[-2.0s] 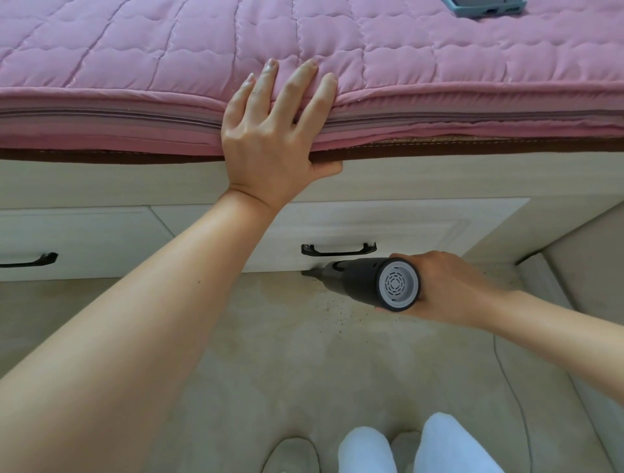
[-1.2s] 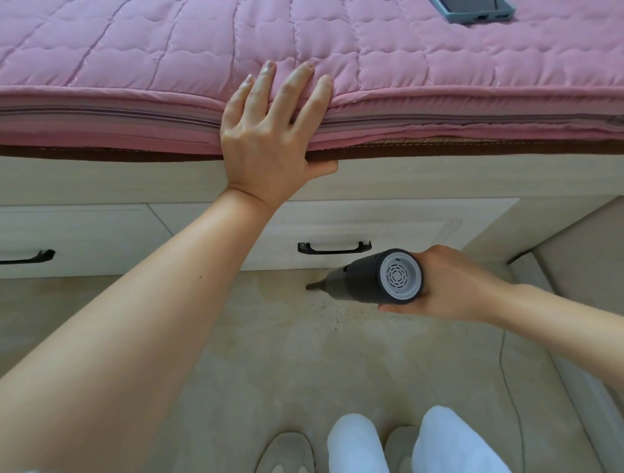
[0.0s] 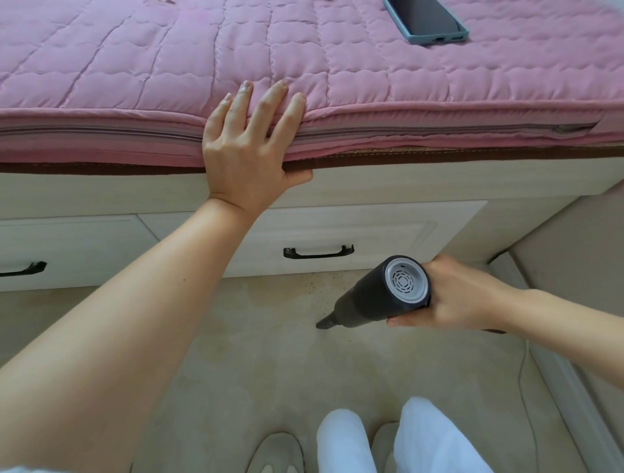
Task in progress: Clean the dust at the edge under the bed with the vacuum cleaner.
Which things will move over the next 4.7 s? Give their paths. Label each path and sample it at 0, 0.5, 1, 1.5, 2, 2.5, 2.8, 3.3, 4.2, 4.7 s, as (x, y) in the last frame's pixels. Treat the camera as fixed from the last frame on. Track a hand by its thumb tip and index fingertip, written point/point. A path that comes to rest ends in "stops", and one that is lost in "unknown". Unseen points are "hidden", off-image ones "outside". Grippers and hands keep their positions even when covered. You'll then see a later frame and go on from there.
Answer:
black handheld vacuum cleaner: (377, 294) (383, 292) (364, 276) (366, 274) (384, 279) (378, 273) (387, 282) (393, 280) (397, 288) (415, 298)
left hand: (319, 155)/(284, 90) (318, 159)/(285, 91) (325, 157)/(284, 90) (312, 155)/(285, 88) (330, 154)/(327, 81) (341, 160)/(336, 91) (343, 159)/(336, 91) stops
right hand: (390, 320)/(391, 292) (396, 319)/(399, 292) (373, 304)/(369, 265) (375, 300)/(374, 263) (395, 308)/(389, 267) (387, 300)/(381, 259) (401, 305)/(394, 270) (403, 304)/(397, 266) (409, 313)/(404, 278) (430, 327)/(428, 291)

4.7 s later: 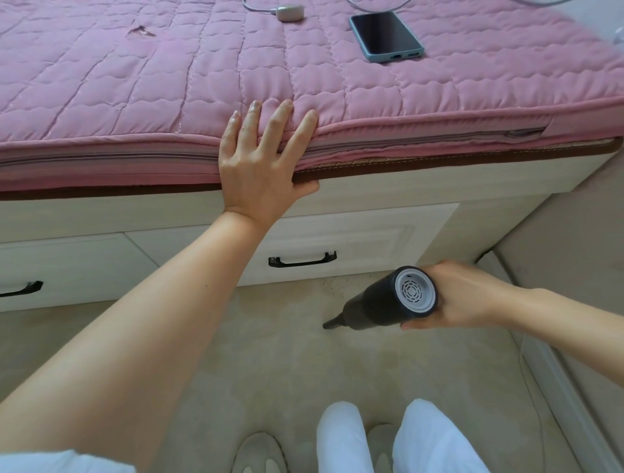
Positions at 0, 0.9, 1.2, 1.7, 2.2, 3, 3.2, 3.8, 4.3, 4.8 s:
black handheld vacuum cleaner: (386, 300) (389, 286) (397, 284) (401, 282) (394, 271) (375, 277) (383, 273) (410, 269) (415, 272) (410, 278)
left hand: (318, 173)/(299, 109) (316, 171)/(304, 106) (315, 171)/(304, 107) (319, 168)/(300, 108) (350, 156)/(337, 99) (361, 170)/(348, 108) stops
right hand: (400, 327)/(398, 293) (405, 308)/(404, 284) (414, 305)/(407, 278) (418, 305)/(416, 282) (406, 293)/(399, 262) (393, 292)/(391, 268) (398, 289)/(392, 261) (423, 288)/(418, 261) (428, 293)/(427, 268) (425, 302)/(414, 269)

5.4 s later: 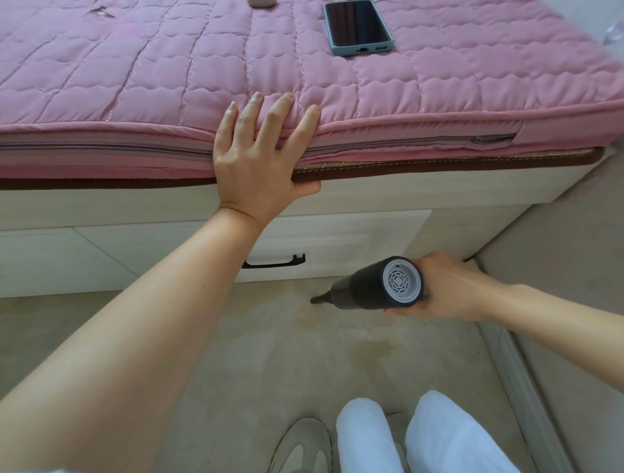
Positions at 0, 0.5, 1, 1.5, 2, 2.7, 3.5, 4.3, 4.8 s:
black handheld vacuum cleaner: (372, 287) (383, 293) (413, 298) (433, 300) (426, 293) (394, 288) (366, 296) (419, 289) (438, 305)
left hand: (323, 172)/(301, 104) (319, 169)/(302, 102) (347, 166)/(344, 94) (357, 164)/(354, 97) (357, 164)/(352, 98) (358, 167)/(351, 99) (358, 168)/(349, 100) stops
right hand: (383, 312)/(386, 287) (397, 318)/(392, 289) (428, 325)/(429, 299) (449, 330)/(458, 307) (443, 319)/(449, 297) (409, 310)/(405, 282) (386, 317)/(390, 293) (437, 313)/(443, 292) (453, 331)/(453, 302)

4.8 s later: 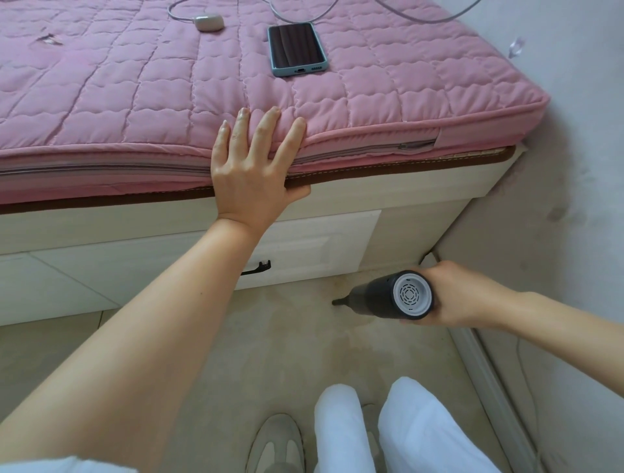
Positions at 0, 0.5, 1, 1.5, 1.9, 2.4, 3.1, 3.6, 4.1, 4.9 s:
black handheld vacuum cleaner: (386, 296) (389, 301) (365, 274) (388, 294) (411, 296) (410, 292) (392, 280) (392, 280) (405, 276) (404, 279)
left hand: (303, 179)/(289, 117) (302, 179)/(288, 116) (305, 177)/(291, 115) (327, 172)/(323, 112) (350, 174)/(361, 108) (348, 177)/(359, 112) stops
right hand: (400, 319)/(400, 292) (404, 328)/(417, 308) (375, 292)/(372, 270) (403, 316)/(403, 291) (428, 320)/(436, 304) (428, 314)/(438, 301) (406, 300)/(401, 275) (407, 299)/(403, 276) (418, 299)/(423, 281) (425, 299)/(432, 284)

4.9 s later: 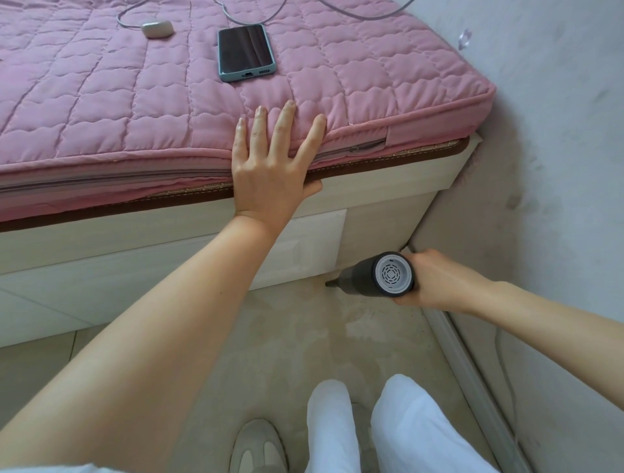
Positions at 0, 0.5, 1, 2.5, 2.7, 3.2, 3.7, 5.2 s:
black handheld vacuum cleaner: (371, 277) (382, 283) (384, 287) (381, 272) (380, 273) (393, 277) (417, 283) (442, 282)
left hand: (310, 179)/(309, 114) (310, 179)/(309, 115) (308, 179)/(308, 115) (307, 178)/(308, 114) (309, 176)/(305, 110) (375, 165)/(371, 103) stops
right hand: (392, 296)/(397, 281) (407, 304)/(412, 290) (410, 309)/(414, 294) (390, 295)/(395, 284) (386, 295)/(393, 288) (389, 297)/(399, 298) (408, 302)/(416, 304) (435, 298)/(448, 305)

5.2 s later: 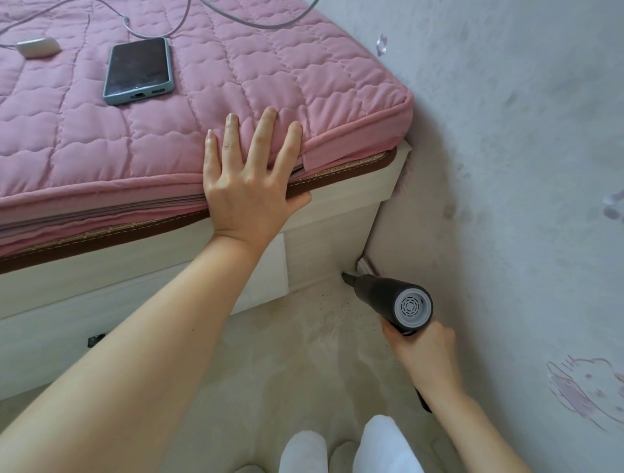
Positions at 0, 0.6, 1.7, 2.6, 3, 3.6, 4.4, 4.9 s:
black handheld vacuum cleaner: (392, 300) (390, 305) (339, 319) (405, 299) (407, 301) (412, 305) (389, 315) (377, 320)
left hand: (300, 183)/(282, 122) (303, 182)/(285, 120) (303, 182)/(284, 120) (301, 182)/(285, 120) (301, 182)/(283, 119) (323, 173)/(329, 113) (334, 173)/(333, 116) (332, 175)/(332, 117)
right hand: (385, 319)/(401, 324) (382, 326)/(396, 329) (337, 343)/(351, 346) (399, 318)/(415, 330) (403, 321)/(422, 339) (406, 327)/(425, 342) (390, 341)/(413, 352) (379, 345)/(402, 355)

